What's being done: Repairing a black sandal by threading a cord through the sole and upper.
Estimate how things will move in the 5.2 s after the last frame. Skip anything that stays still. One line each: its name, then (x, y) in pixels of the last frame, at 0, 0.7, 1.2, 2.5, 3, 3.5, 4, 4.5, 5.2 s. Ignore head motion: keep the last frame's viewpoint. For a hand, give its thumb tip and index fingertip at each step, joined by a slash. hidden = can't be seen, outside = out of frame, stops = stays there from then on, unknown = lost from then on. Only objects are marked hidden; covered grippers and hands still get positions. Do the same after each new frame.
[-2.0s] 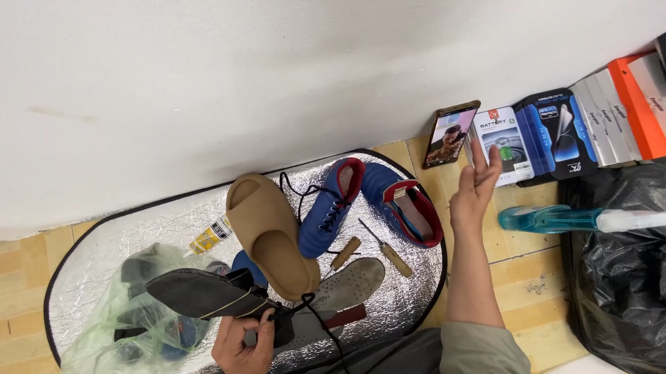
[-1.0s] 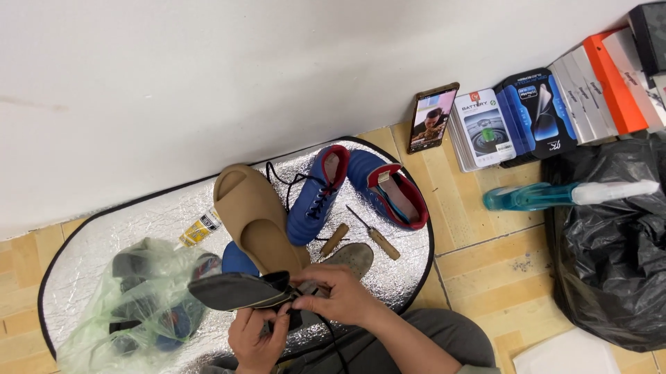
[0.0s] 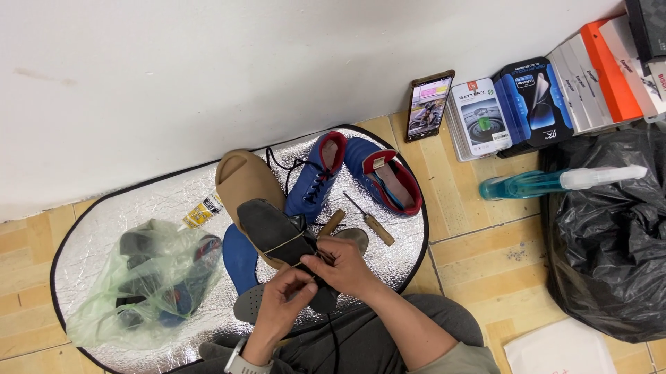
black sandal with rubber bands: (283, 241) (282, 238) (289, 233) (272, 233) (308, 242) (343, 282) (337, 341) (336, 365) (331, 363)
black cord: (334, 335) (330, 329) (325, 348) (327, 342) (328, 363) (338, 357) outside outside outside
metal tweezers: hidden (323, 256) (338, 260) (326, 313) (345, 302) (363, 370) outside outside outside
left hand: (314, 288)/(314, 287) (317, 281)/(302, 271) (330, 280)/(311, 276) (307, 283)/(307, 281) (315, 301)/(307, 309) (341, 346)/(331, 367) outside outside outside
right hand: (306, 259)/(321, 267) (316, 268)/(313, 253) (325, 256)/(323, 254) (325, 309)/(311, 300) (340, 303)/(318, 291) (359, 343)/(346, 338) outside outside outside

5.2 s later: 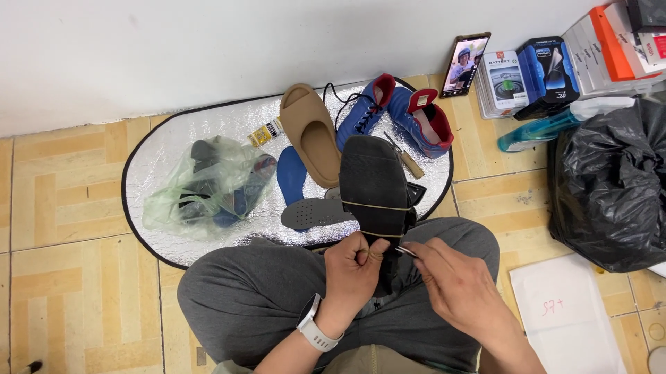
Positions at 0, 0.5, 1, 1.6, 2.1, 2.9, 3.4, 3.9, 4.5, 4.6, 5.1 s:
black sandal with rubber bands: (377, 202) (375, 200) (397, 203) (383, 192) (314, 158) (328, 177) (357, 160) (363, 185) (364, 190) (371, 194) (370, 198)
black cord: (396, 253) (394, 253) (401, 254) (463, 219) (419, 214) (358, 207) hidden hidden hidden hidden hidden
metal tweezers: (407, 251) (402, 248) (401, 238) (545, 207) hidden hidden (368, 229) (387, 218) (377, 244) (383, 246) (394, 255)
left hand: (384, 243)/(364, 265) (384, 243)/(366, 266) (391, 249)/(373, 269) (375, 235)/(359, 253) (322, 190)/(315, 222) (345, 199)/(332, 228) (360, 198)/(354, 226) (369, 233)/(364, 237) (375, 244)/(371, 243) (376, 245)/(373, 246) (371, 241)/(370, 251)
right hand: (420, 263)/(408, 244) (413, 259)/(405, 239) (417, 247)/(412, 234) (542, 206)/(543, 197) unknown

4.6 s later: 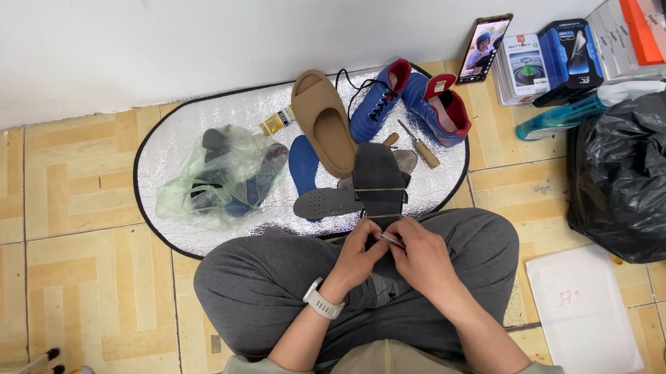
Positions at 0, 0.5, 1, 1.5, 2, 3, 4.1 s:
black sandal with rubber bands: (379, 187) (378, 191) (386, 191) (406, 191) (392, 202) (377, 198) (394, 199)
metal tweezers: (391, 240) (404, 250) (408, 258) (414, 267) (420, 279) (411, 248) (400, 243)
left hand: (384, 240)/(381, 240) (379, 236)/(378, 246) (382, 245)/(382, 249) (393, 261)/(389, 256) (386, 262)/(378, 264) (384, 244)/(369, 264) (392, 253)/(379, 265)
right hand: (391, 242)/(390, 236) (387, 248)/(385, 246) (390, 266)/(384, 260) (408, 261)/(398, 249) (411, 263)/(408, 254) (428, 261)/(414, 234) (420, 249)/(415, 243)

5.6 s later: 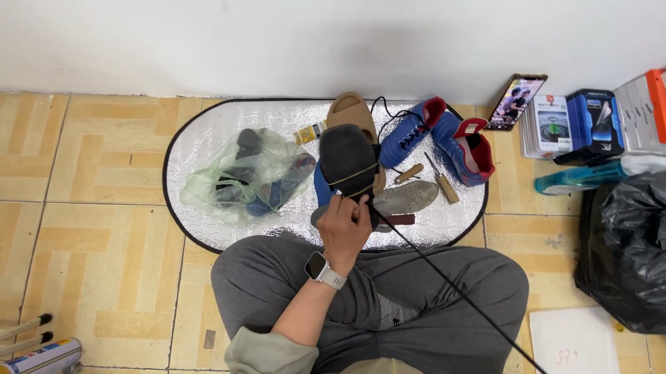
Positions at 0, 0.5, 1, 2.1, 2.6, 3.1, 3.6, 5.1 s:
black sandal with rubber bands: (349, 166) (320, 149) (305, 170) (417, 181) (411, 179) (410, 187) (423, 187) (452, 196)
black cord: hidden hidden (408, 210) (450, 219) (448, 218) (450, 209) hidden (433, 250)
metal tweezers: hidden hidden hidden (430, 222) (434, 247) hidden hidden (460, 272)
left hand: (362, 195)/(356, 220) (349, 164)/(343, 196) (347, 170)/(344, 197) (409, 216)/(397, 235) (407, 236)/(406, 228) (403, 243)/(407, 244) (414, 249)/(409, 247) (422, 254)/(416, 252)

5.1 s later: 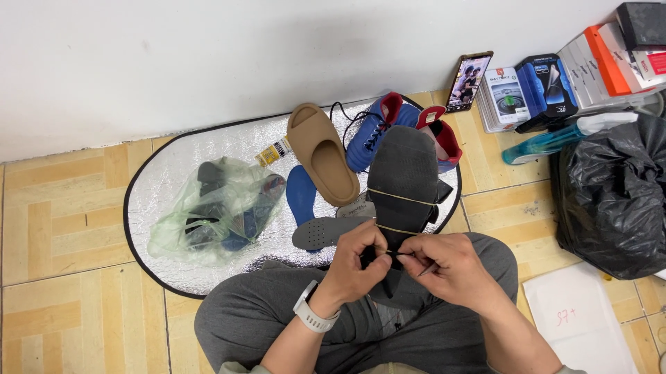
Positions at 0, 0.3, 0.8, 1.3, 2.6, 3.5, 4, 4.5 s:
black sandal with rubber bands: (403, 195) (394, 196) (382, 194) (369, 195) (394, 200) (381, 192) (333, 172) (274, 185)
black cord: (395, 255) (389, 251) (391, 252) (387, 248) (390, 256) (423, 207) (463, 262) (349, 284)
metal tweezers: (425, 271) (425, 264) (422, 269) (401, 243) (397, 247) (471, 171) hidden hidden
left hand: (385, 261)/(379, 260) (381, 254)/(362, 265) (385, 241)/(363, 260) (377, 239)/(358, 261) (382, 248)/(367, 260) (371, 237)/(363, 246) (347, 209)/(342, 226) (304, 197)/(310, 227)
right hand: (404, 261)/(405, 257) (399, 253)/(396, 252) (396, 261)/(397, 258) (419, 259)/(403, 240) (409, 253)/(412, 241) (488, 172)/(480, 157) (630, 273)/(613, 259) (585, 318)/(572, 300)

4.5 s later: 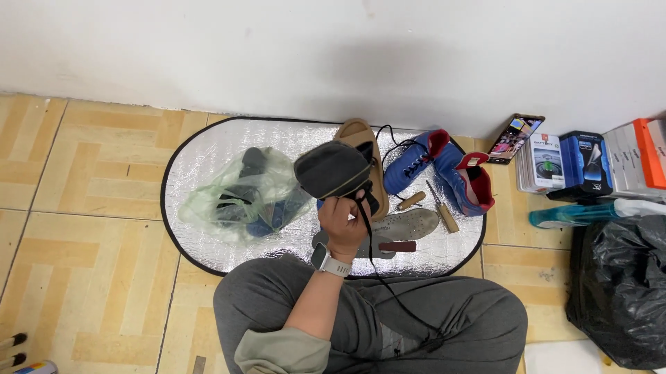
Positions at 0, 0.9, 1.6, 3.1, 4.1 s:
black sandal with rubber bands: (335, 172) (365, 182) (387, 186) (400, 192) (436, 215)
black cord: (383, 280) (397, 299) (405, 290) (417, 246) (412, 261)
metal tweezers: hidden hidden (411, 255) (446, 257) (436, 273)
left hand: (359, 190)/(358, 219) (375, 218)/(369, 233) (396, 229)/(396, 242) (405, 238)/(394, 252) (415, 243)/(405, 259)
right hand: (595, 373)/(586, 354) (384, 234)/(378, 242) (396, 246)/(390, 256) (424, 251)/(419, 250) (437, 263)/(421, 256)

